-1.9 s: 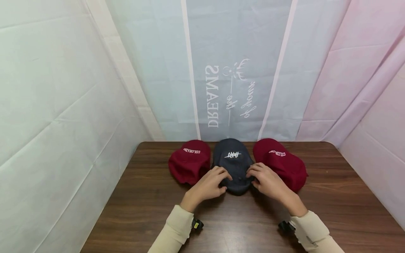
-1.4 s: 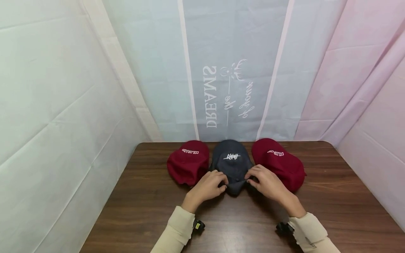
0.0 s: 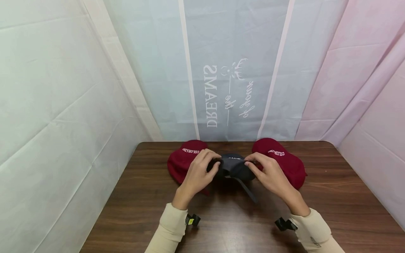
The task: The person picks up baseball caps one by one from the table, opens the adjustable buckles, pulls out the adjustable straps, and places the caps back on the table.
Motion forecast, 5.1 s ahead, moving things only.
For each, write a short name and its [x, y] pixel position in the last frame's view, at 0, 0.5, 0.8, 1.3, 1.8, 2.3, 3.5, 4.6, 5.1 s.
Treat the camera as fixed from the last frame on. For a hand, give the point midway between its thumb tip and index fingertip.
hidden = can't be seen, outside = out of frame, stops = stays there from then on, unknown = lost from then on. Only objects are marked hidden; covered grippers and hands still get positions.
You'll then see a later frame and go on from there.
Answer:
dark gray baseball cap: [232, 167] [231, 167] [231, 166] [230, 160] [229, 157] [228, 159] [231, 175] [232, 187] [232, 189]
left hand: [223, 163] [228, 174] [226, 170] [227, 167] [226, 162] [226, 161] [228, 160] [233, 166] [230, 166]
right hand: [249, 165] [249, 161] [249, 160] [249, 159] [241, 164] [238, 162] [236, 161] [234, 166] [234, 167]

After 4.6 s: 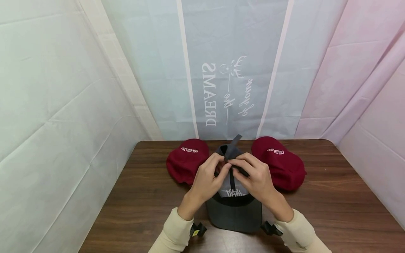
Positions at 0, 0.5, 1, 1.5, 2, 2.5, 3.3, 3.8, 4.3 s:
dark gray baseball cap: [233, 188] [233, 189] [233, 189] [232, 190] [232, 190] [231, 190] [231, 196] stops
left hand: [233, 166] [230, 166] [230, 166] [230, 165] [228, 163] [224, 161] [230, 164] [230, 163] [226, 166]

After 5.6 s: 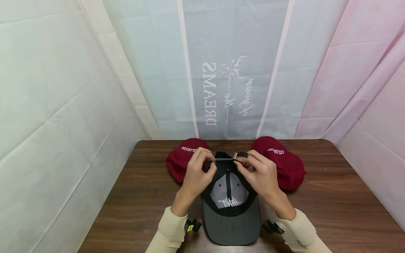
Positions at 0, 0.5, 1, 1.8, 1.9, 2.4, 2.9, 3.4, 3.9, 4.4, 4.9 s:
left hand: [217, 162] [228, 162] [228, 163] [222, 161] [222, 161] [222, 162] [219, 161] [215, 162] [220, 168] [226, 172] [226, 164]
right hand: [241, 164] [236, 163] [235, 164] [237, 164] [237, 164] [239, 163] [244, 164] [247, 160] [246, 160] stops

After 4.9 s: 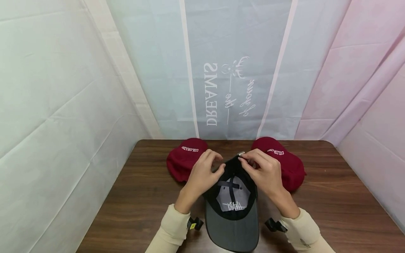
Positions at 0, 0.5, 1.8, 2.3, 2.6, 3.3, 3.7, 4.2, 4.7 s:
dark gray baseball cap: [231, 201] [231, 202] [219, 191] [219, 190] [222, 183] [225, 159] [226, 150] [227, 154] [227, 162]
left hand: [226, 164] [223, 167] [207, 153] [204, 152] [204, 150] [205, 150] [210, 151] [217, 161] [223, 172]
right hand: [245, 159] [242, 165] [246, 183] [245, 184] [248, 180] [256, 160] [256, 153] [255, 153] [253, 157]

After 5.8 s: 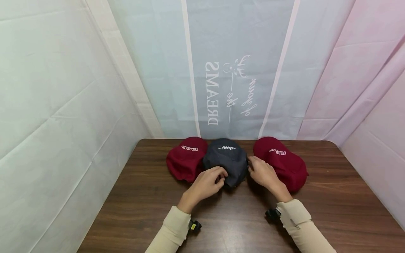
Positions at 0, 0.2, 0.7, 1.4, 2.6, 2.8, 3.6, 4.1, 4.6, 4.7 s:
left hand: [228, 180] [229, 180] [241, 184] [262, 179] [278, 175] [276, 175] [271, 172] [272, 164] stops
right hand: [252, 164] [252, 164] [255, 165] [270, 168] [300, 178] [297, 179] [292, 173] [294, 163] [295, 152] [294, 150]

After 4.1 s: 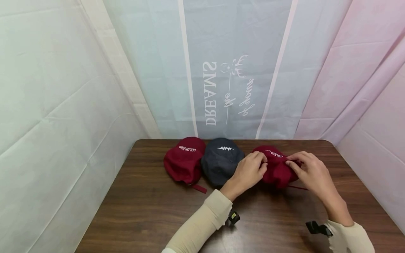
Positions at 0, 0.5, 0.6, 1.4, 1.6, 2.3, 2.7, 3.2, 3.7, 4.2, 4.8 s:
red Colorado baseball cap: [276, 167] [279, 165] [279, 165] [279, 164] [279, 163] [277, 158] [277, 155] [274, 159] [267, 179] [266, 183] [264, 185]
left hand: [270, 164] [269, 161] [269, 163] [269, 173] [269, 175] [266, 163] [263, 158] [265, 155] [263, 157] [259, 160] [263, 160]
right hand: [292, 163] [293, 152] [292, 150] [293, 148] [293, 147] [289, 160] [282, 162] [288, 154] [285, 155] [282, 158] [276, 159]

